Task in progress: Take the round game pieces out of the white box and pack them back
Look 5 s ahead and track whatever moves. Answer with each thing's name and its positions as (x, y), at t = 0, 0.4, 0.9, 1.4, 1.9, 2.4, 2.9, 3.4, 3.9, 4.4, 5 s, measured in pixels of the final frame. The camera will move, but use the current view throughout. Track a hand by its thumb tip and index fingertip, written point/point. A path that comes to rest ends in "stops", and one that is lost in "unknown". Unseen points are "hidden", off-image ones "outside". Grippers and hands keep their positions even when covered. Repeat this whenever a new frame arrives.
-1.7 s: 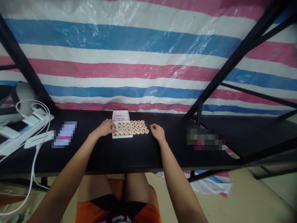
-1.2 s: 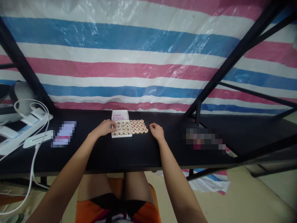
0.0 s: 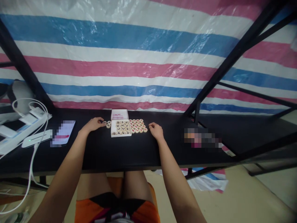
round wooden game piece: (118, 123) (118, 123) (118, 123) (118, 123) (118, 123) (115, 121) (97, 124) (102, 127) (104, 126) hidden hidden
left hand: (107, 124)/(104, 122) (108, 125)/(106, 122) (113, 121)/(112, 121) (118, 127)/(119, 127) (115, 127)/(121, 128) (113, 123)/(117, 123) (96, 123)/(99, 124) (104, 126)/(101, 126) (105, 126)/(102, 127) (115, 132)/(114, 131) (116, 135)/(115, 135)

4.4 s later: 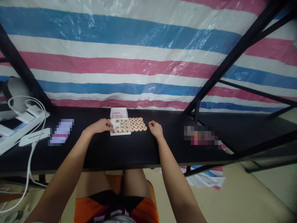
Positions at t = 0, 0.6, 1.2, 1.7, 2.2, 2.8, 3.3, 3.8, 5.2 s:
round wooden game piece: (113, 131) (113, 131) (113, 130) (113, 126) (113, 125) (113, 125) (113, 124) (98, 121) (99, 121)
left hand: (114, 130)/(113, 130) (115, 133)/(114, 133) (115, 131)/(114, 129) (115, 128)/(113, 127) (114, 127)/(113, 125) (114, 125)/(113, 125) (115, 125)/(112, 124) (102, 123)/(102, 123) (99, 121)/(101, 120)
right hand: (150, 125)/(148, 124) (150, 125)/(148, 124) (150, 125)/(148, 124) (150, 125)/(148, 124) (150, 125)/(148, 124) (151, 118)/(148, 119) unknown

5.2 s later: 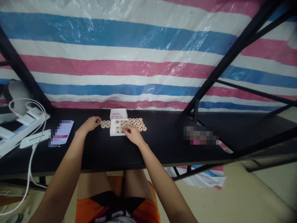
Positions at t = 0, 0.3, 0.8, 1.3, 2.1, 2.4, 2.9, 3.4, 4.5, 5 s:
round wooden game piece: (117, 127) (117, 127) (117, 127) (117, 127) (102, 120) (96, 125) stops
round wooden game piece: (117, 131) (117, 131) (117, 131) (117, 131) (117, 131) (117, 131) (117, 131) (117, 131) (117, 131) (109, 126)
left hand: (99, 123)/(101, 122) (98, 123)/(102, 120) (100, 123)/(103, 120) (120, 129)/(121, 128) (104, 122)/(104, 117) (98, 127)/(98, 125) (100, 126)/(99, 127) (113, 130)/(113, 130) (118, 135)/(120, 135) (111, 128)/(110, 126)

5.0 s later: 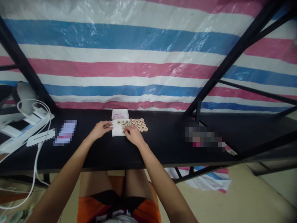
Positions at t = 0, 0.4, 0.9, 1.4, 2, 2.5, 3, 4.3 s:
round wooden game piece: hidden hidden hidden hidden (122, 132) (120, 131) (118, 131) (105, 130)
left hand: (113, 128)/(112, 126) (111, 130)/(110, 129) (111, 132)/(109, 133) (108, 129)/(109, 130) (115, 131)/(116, 133) (120, 134)/(121, 133) (120, 134)/(120, 132) (105, 128)/(102, 131)

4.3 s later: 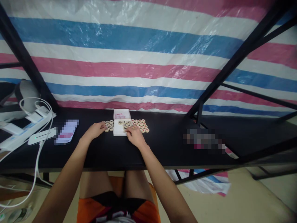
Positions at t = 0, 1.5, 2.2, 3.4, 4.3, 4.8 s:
round wooden game piece: hidden hidden (123, 130) (116, 125) (99, 131) (100, 129)
left hand: (107, 128)/(104, 130) (109, 125)/(110, 125) (122, 133)/(122, 134) (117, 126)/(119, 124) (101, 134)/(102, 129) (101, 130)/(100, 123)
right hand: (129, 132)/(125, 133) (119, 138)/(119, 135) (127, 132)/(125, 134) (130, 131)/(126, 134) (125, 135)/(123, 133) (124, 134)/(124, 134)

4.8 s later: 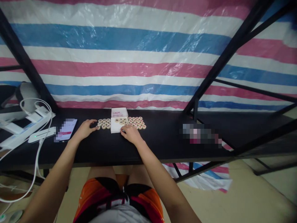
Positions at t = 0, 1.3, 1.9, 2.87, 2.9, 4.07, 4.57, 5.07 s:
round wooden game piece: hidden hidden hidden (122, 128) (122, 128) (116, 124) (95, 121) (96, 121)
left hand: (99, 128)/(98, 122) (103, 115)/(105, 116) (117, 127)/(117, 128) (123, 133)/(124, 130) (123, 133)/(124, 130) (117, 126)/(118, 123) (95, 122)/(95, 121) (97, 121)/(97, 118)
right hand: (122, 131)/(121, 131) (122, 131)/(122, 131) (128, 128)/(125, 128) (128, 129)/(123, 127) (128, 129)/(123, 127) (129, 128)/(125, 128) (129, 128)/(125, 128) (122, 129)/(123, 124)

